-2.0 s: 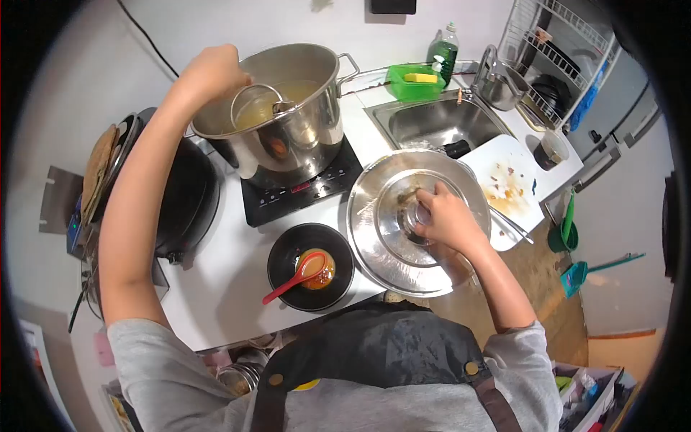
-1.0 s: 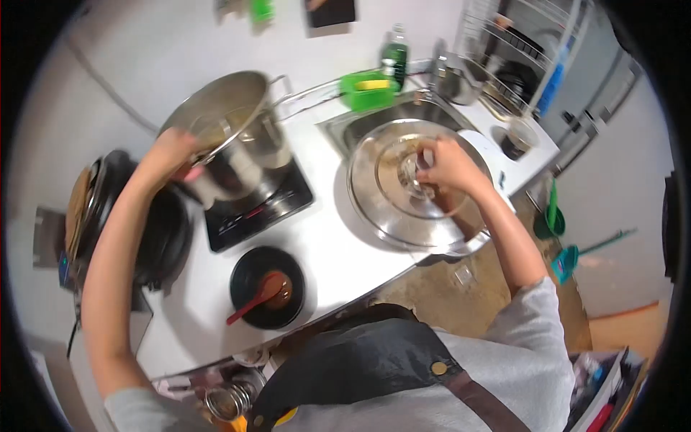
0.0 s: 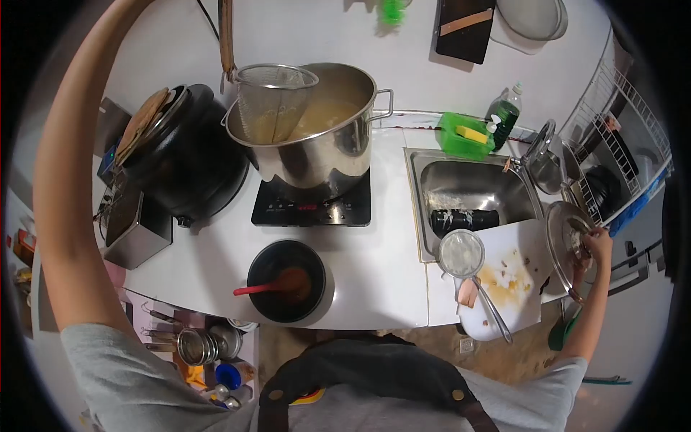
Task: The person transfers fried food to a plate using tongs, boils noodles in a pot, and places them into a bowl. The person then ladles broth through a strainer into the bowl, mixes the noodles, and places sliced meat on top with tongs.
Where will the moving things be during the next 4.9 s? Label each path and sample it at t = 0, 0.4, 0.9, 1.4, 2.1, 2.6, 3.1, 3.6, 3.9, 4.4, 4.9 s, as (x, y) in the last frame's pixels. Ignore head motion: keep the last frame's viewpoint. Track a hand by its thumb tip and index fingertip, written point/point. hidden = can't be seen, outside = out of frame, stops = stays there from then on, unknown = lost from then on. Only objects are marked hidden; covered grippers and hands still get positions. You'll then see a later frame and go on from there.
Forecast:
large steel pot lid: (569, 251) (575, 251) (578, 246) (576, 247) (575, 267) (575, 267) (575, 267) (575, 267) (575, 267) (575, 267) (579, 252)
mesh noodle basket with wooden handle: (272, 99) (278, 98) (251, 102) (265, 71) (271, 121) (229, 122) (240, 113) (273, 107) (240, 108) (282, 90) (271, 100)
portion of yellow noodles: (274, 124) (285, 119) (268, 113) (283, 99) (276, 131) (272, 134) hidden hidden hidden (278, 124) (261, 82)
brown oven mitt: (144, 119) (144, 119) (144, 119) (144, 119) (144, 119) (144, 119) (147, 115) (130, 96) (131, 101) (206, 96) (138, 138)
left hand: outside (147, 129)/(151, 113) (228, 217)/(218, 205) (59, 131)/(102, 113) (132, 71)/(164, 75) (129, 144)/(183, 153) (138, 101)/(133, 85) (115, 94)/(114, 92) (116, 125)/(117, 114) (181, 78)/(194, 62) (135, 85)/(142, 65)
right hand: (588, 237)/(594, 235) (586, 239)/(592, 238) (591, 240)/(597, 236) (592, 236)/(598, 237) (555, 200)/(566, 183) (315, 211)/(330, 178) (203, 161)/(187, 142) (192, 163)/(193, 143) (194, 149)/(197, 133) (449, 191)/(456, 158) (591, 241)/(594, 237)

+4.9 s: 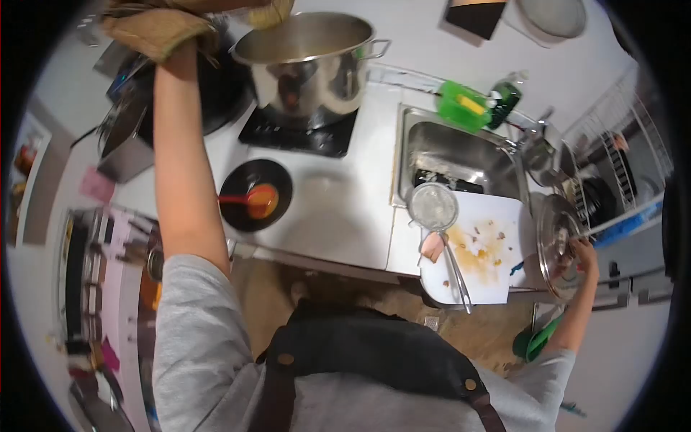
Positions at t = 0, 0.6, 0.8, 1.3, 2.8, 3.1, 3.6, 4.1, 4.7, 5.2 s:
large steel pot lid: (559, 246) (576, 257) (588, 258) (381, 66) (310, 38) stops
mesh noodle basket with wooden handle: (265, 11) (233, 168) (237, 170) (193, 142) (159, 259) stops
portion of yellow noodles: (270, 13) (213, 162) (232, 169) (265, 203) stops
brown oven mitt: (160, 27) (290, 264) (283, 271) (230, 271) (64, 272) (81, 127) (295, 23) stops
left hand: outside (284, 254)/(263, 245) (293, 269)/(275, 261) (214, 263)/(198, 250) (48, 277)/(45, 266) (82, 111)/(76, 95) outside (214, 23)/(223, 4) (82, 215)/(96, 202) unknown
right hand: (574, 239)/(578, 238) (591, 249)/(596, 244) (608, 251)/(613, 239) (405, 25)/(415, 12) (365, 11)/(384, 13) (391, 40)/(387, 49) (388, 48)/(383, 53) (315, 143)/(324, 130) (264, 142)/(274, 127) (250, 141)/(269, 126)

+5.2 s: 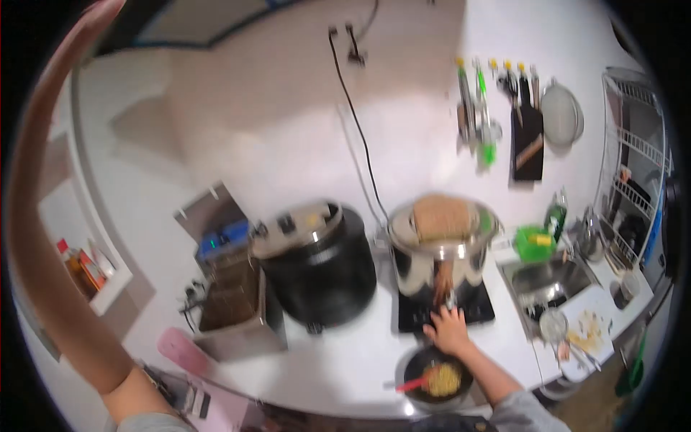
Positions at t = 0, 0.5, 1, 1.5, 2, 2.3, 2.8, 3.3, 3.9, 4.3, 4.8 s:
notched steel lid with black knob: (296, 229) (296, 229) (296, 229) (296, 229) (296, 230) (264, 244) (325, 380) (335, 379) stops
right hand: (425, 330)/(434, 314) (435, 327)/(439, 311) (471, 319)/(474, 306) (448, 325)/(451, 310) (438, 326)/(442, 310) (430, 327)/(435, 312) (452, 333)/(455, 318) (503, 362)/(503, 349) (463, 399)/(466, 385) outside outside/(440, 431)

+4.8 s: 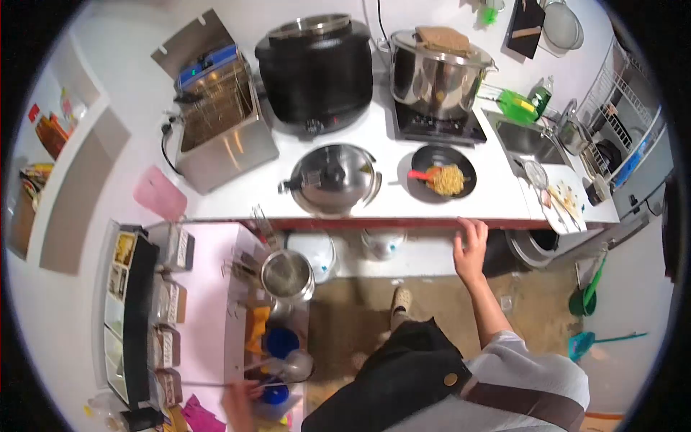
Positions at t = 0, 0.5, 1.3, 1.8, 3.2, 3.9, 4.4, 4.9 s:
long steel ladle: (295, 366) outside (308, 12) (299, 30) (373, 27) (470, 147) (481, 145) (480, 144)
small fine-mesh strainer: (534, 174) (534, 174) (537, 149) (483, 133) (413, 129) (446, 165) stops
left hand: (233, 378)/(249, 383) outside (320, 13)/(317, 18) outside/(297, 3) outside (462, 80)/(454, 90) (478, 107)/(470, 114) (468, 145)/(468, 148)
right hand: (462, 236)/(461, 219) (552, 185)/(559, 176) (570, 191)/(570, 191) (529, 169)/(527, 161) (493, 147)/(488, 143) (518, 184)/(513, 180) (517, 187)/(512, 183) (516, 190)/(511, 186)

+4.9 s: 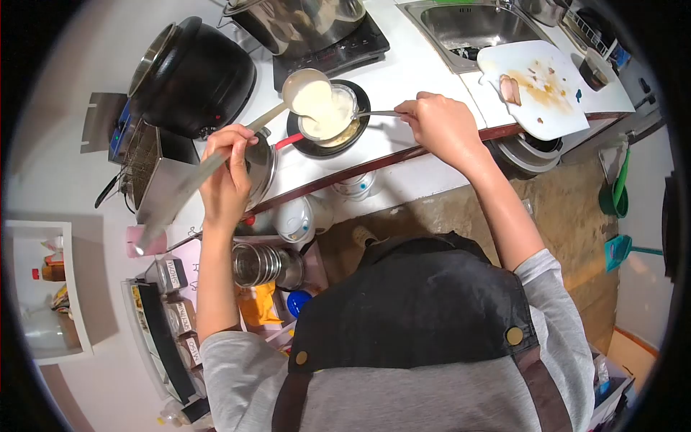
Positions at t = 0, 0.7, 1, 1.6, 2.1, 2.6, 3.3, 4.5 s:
long steel ladle: (307, 92) (316, 82) (318, 97) (314, 90) (316, 88) (318, 85) (312, 95) (284, 57)
small fine-mesh strainer: (327, 113) (329, 113) (330, 109) (329, 111) (328, 108) (322, 99) (333, 109) (314, 85)
left hand: (241, 139)/(246, 140) (281, 193)/(281, 194) (290, 218)/(288, 217) (294, 211)/(292, 210) (294, 210)/(291, 209) (291, 210)/(290, 210) (287, 221)/(285, 219) (254, 229)/(250, 231)
right hand: (409, 117)/(404, 112) (410, 114)/(404, 109) (413, 112)/(405, 108) (419, 117)/(410, 111) (417, 111)/(407, 106) (412, 104)/(404, 97) (421, 113)/(414, 107) (421, 89)/(407, 79)

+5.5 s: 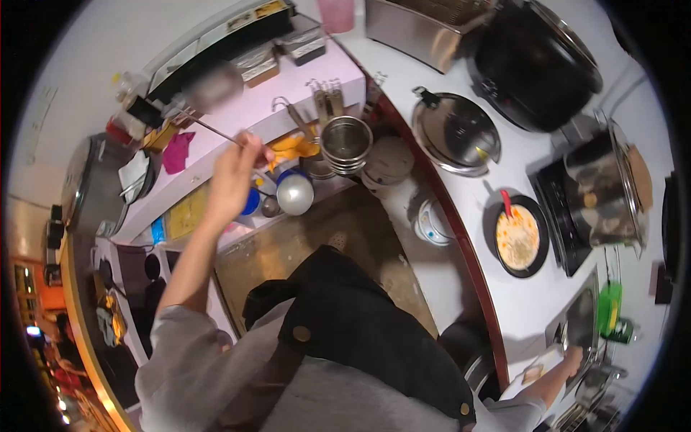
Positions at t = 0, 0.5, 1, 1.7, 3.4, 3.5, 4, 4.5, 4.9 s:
long steel ladle: (294, 193) (280, 193) (274, 193) stops
metal tongs: hidden hidden hidden hidden hidden (262, 50) (505, 170) (403, 125) outside
red soup spoon: (507, 205) (507, 205) (507, 205) (507, 205) (507, 205) (507, 205) (512, 192) (542, 210) (539, 204)
left hand: (253, 135)/(262, 154) (261, 178)/(260, 181) (192, 100)/(197, 101) (167, 72)/(168, 73) (153, 104)/(155, 94) (229, 68)/(236, 59) (483, 163)/(486, 168) (389, 127)/(388, 124) outside
right hand: (576, 347)/(578, 350) (577, 215)/(587, 210) (374, 96)/(373, 77) (426, 196)/(436, 182) (474, 262)/(487, 250) (493, 258)/(506, 247) (513, 199)/(511, 189) (543, 213)/(547, 204) (539, 199)/(543, 191)

